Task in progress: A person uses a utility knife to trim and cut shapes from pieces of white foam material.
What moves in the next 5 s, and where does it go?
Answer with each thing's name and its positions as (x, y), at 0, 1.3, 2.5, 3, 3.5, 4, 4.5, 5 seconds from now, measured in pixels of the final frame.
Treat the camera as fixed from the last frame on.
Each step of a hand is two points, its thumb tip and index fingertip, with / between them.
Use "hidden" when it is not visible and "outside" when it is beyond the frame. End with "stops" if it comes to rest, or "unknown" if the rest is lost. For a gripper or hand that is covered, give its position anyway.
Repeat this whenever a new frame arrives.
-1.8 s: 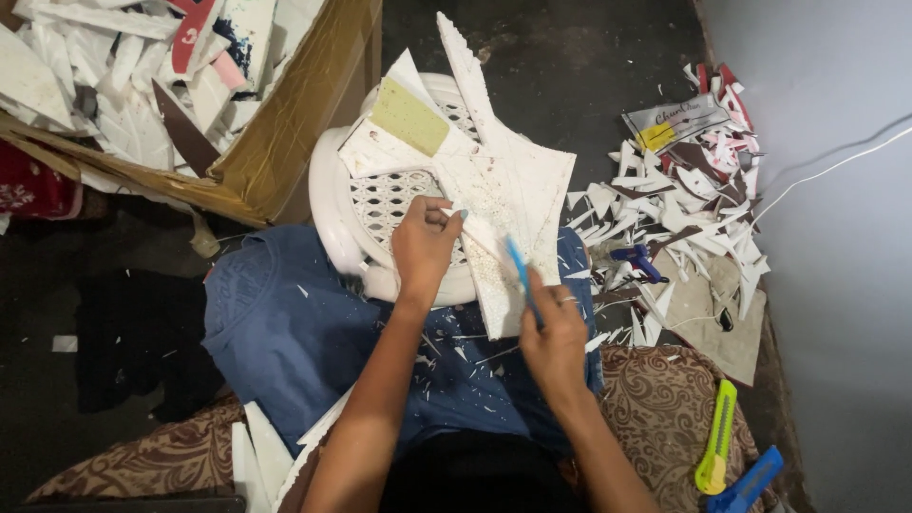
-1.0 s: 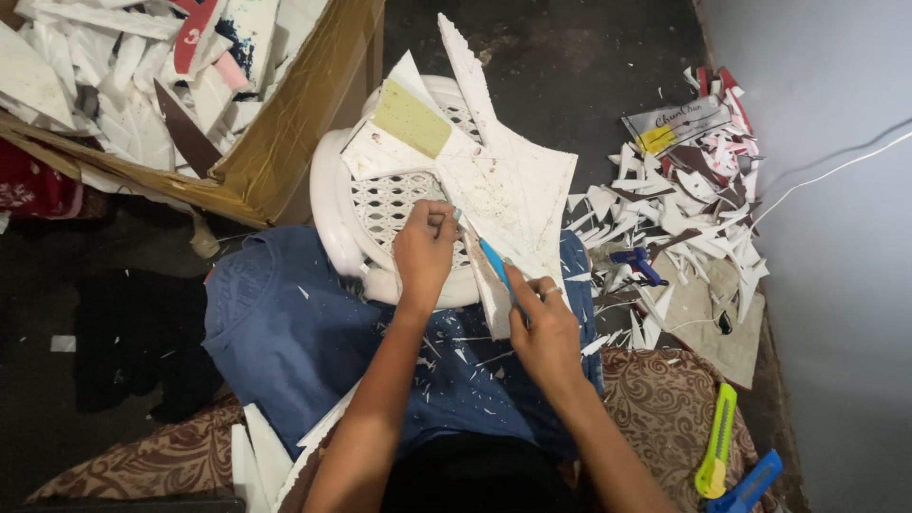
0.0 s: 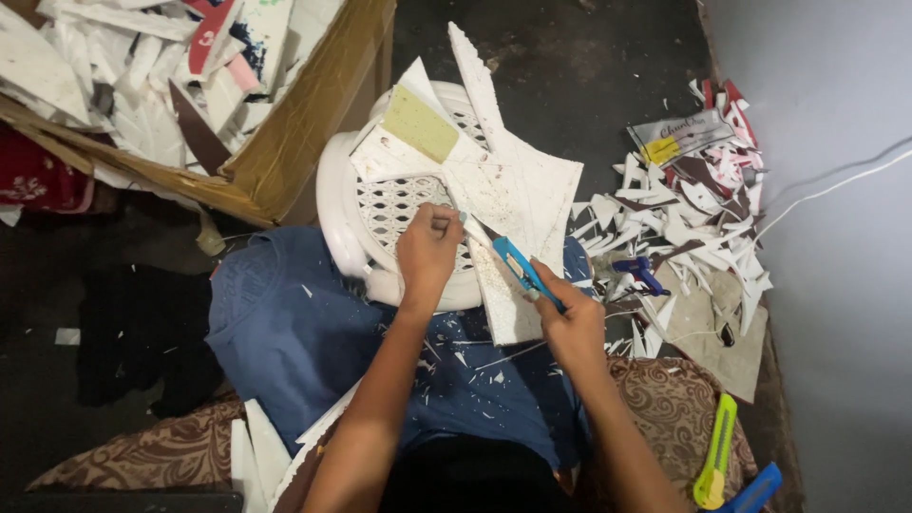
light blue utility knife: (519, 266) (647, 267) (511, 323) (533, 341) (519, 324) (516, 339) (524, 313) (524, 318)
narrow leaf-shaped white foam piece: (486, 254) (505, 254) (493, 287) (499, 290) (495, 291) (489, 282) stops
left hand: (455, 221)/(454, 218) (456, 220)/(459, 216) (515, 243)/(517, 188) (516, 245)/(516, 195) (514, 245)/(514, 196) (515, 246)/(511, 199) (510, 239)/(509, 202) (507, 239)/(511, 201)
right hand: (534, 300)/(529, 269) (652, 302)/(658, 272) (534, 381)/(522, 338) (552, 394)/(551, 349) (533, 365)/(532, 326) (533, 381)/(533, 342) (546, 362)/(536, 321) (548, 375)/(532, 331)

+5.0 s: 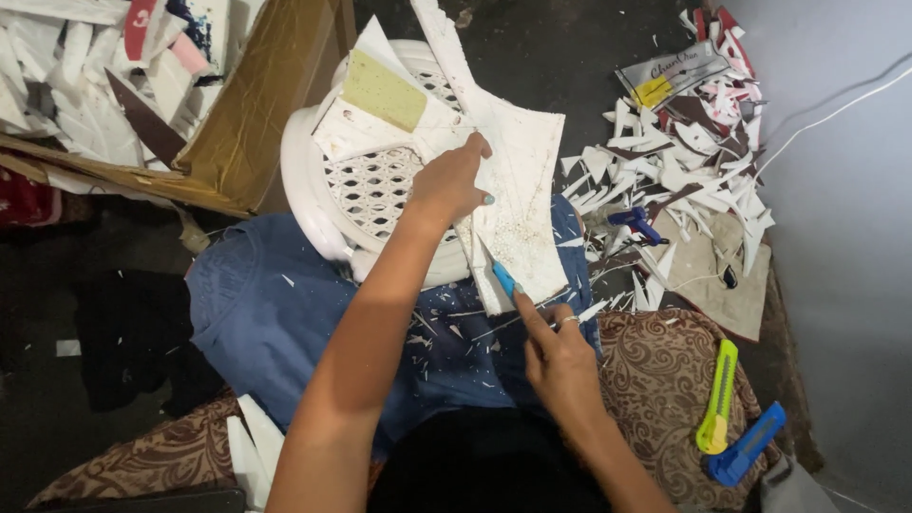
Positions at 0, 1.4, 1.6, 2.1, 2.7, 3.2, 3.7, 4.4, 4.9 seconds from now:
light blue utility knife: (507, 282) (512, 283) (511, 291) (504, 270) (503, 254) (529, 264) (518, 261) (504, 274) (508, 241)
narrow leaf-shaped white foam piece: (473, 247) (473, 243) (470, 239) (467, 228) (468, 226) (466, 227) (467, 225) (465, 223) (465, 215)
left hand: (483, 201)/(484, 161) (485, 201)/(484, 159) (486, 201)/(483, 160) (480, 184)/(481, 159) (479, 181)/(486, 158) (479, 183)/(484, 160) (481, 184)/(484, 160) (481, 184)/(483, 160) (481, 167)/(485, 157)
right hand: (537, 338)/(516, 295) (528, 324)/(524, 282) (531, 328)/(524, 288) (536, 315)/(518, 280) (533, 309)/(513, 269) (549, 302)/(538, 263) (537, 299)/(526, 258) (523, 305)/(508, 271) (538, 289)/(518, 250)

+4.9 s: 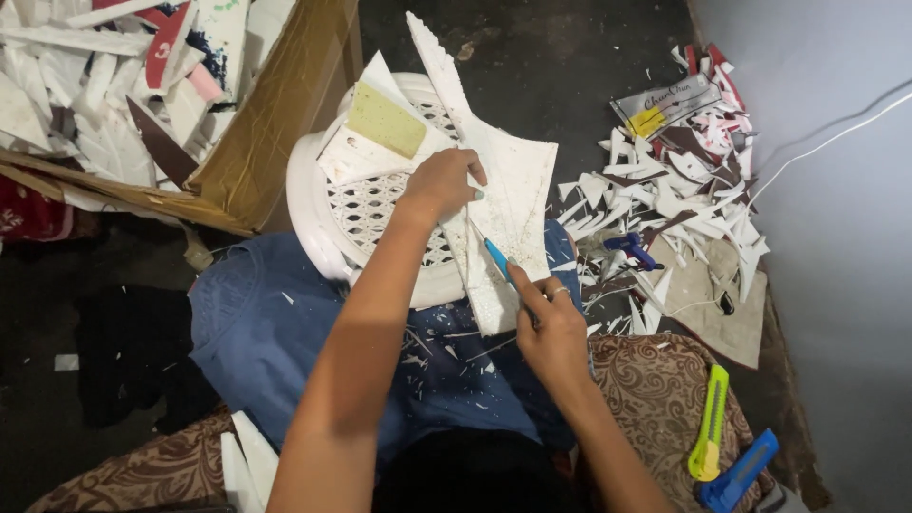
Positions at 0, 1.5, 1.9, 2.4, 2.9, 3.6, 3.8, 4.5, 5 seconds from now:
light blue utility knife: (500, 262) (515, 258) (511, 260) (514, 267) (507, 276) (482, 311) (526, 286) (500, 253) (504, 252)
narrow leaf-shaped white foam piece: (460, 237) (459, 239) (458, 237) (457, 237) (457, 237) (458, 235) (459, 235) (457, 212) (463, 208)
left hand: (476, 191)/(480, 182) (475, 193)/(479, 181) (475, 194)/(480, 182) (477, 194)/(479, 182) (478, 195)/(479, 186) (475, 190)/(482, 191) (479, 190)/(492, 176) (485, 267)/(465, 230) (485, 262)/(466, 228)
right hand: (529, 309)/(510, 271) (538, 292)/(523, 248) (532, 292)/(523, 253) (532, 311)/(518, 265) (529, 318)/(516, 279) (510, 346)/(493, 305) (544, 326)/(533, 286) (526, 301)/(508, 262) (532, 304)/(513, 266)

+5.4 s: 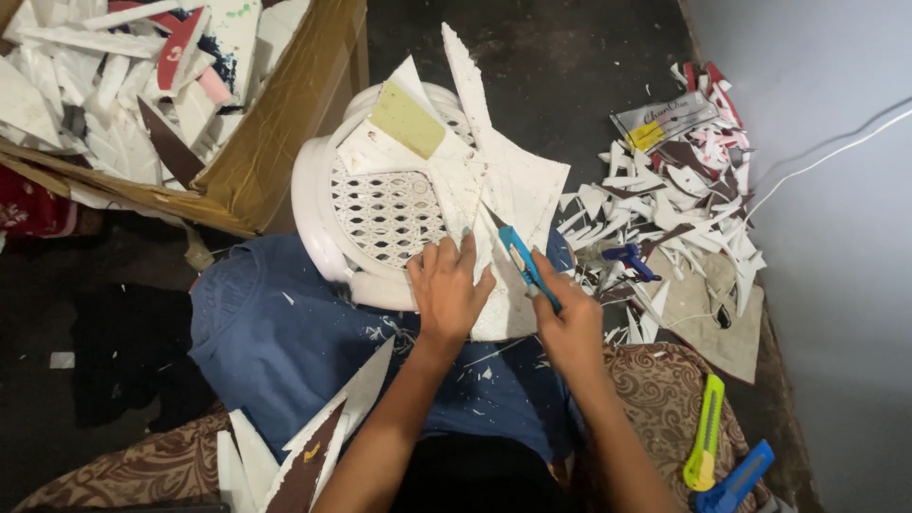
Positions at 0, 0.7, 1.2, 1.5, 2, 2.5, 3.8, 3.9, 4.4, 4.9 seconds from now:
light blue utility knife: (520, 256) (513, 254) (510, 261) (514, 260) (505, 248) (504, 252) (514, 260) (509, 249) (622, 225) (637, 207)
narrow leaf-shaped white foam piece: (466, 214) (464, 211) (465, 214) (463, 212) (468, 211) (468, 211) (472, 213) (469, 213) (497, 222) (558, 225)
left hand: (486, 268)/(471, 234) (485, 267)/(470, 234) (486, 267)/(471, 234) (485, 266)/(469, 233) (483, 270)/(475, 229) (486, 267)/(477, 229) (487, 272)/(481, 230) (487, 270)/(479, 230) (494, 261)/(470, 217) (551, 273)/(540, 226)
right hand: (539, 299)/(532, 256) (532, 287)/(525, 253) (530, 293)/(523, 256) (527, 296)/(525, 260) (525, 290)/(512, 254) (526, 305)/(512, 265) (531, 295)/(527, 261) (526, 284)/(522, 248) (622, 254)/(636, 224) (576, 229)/(600, 225)

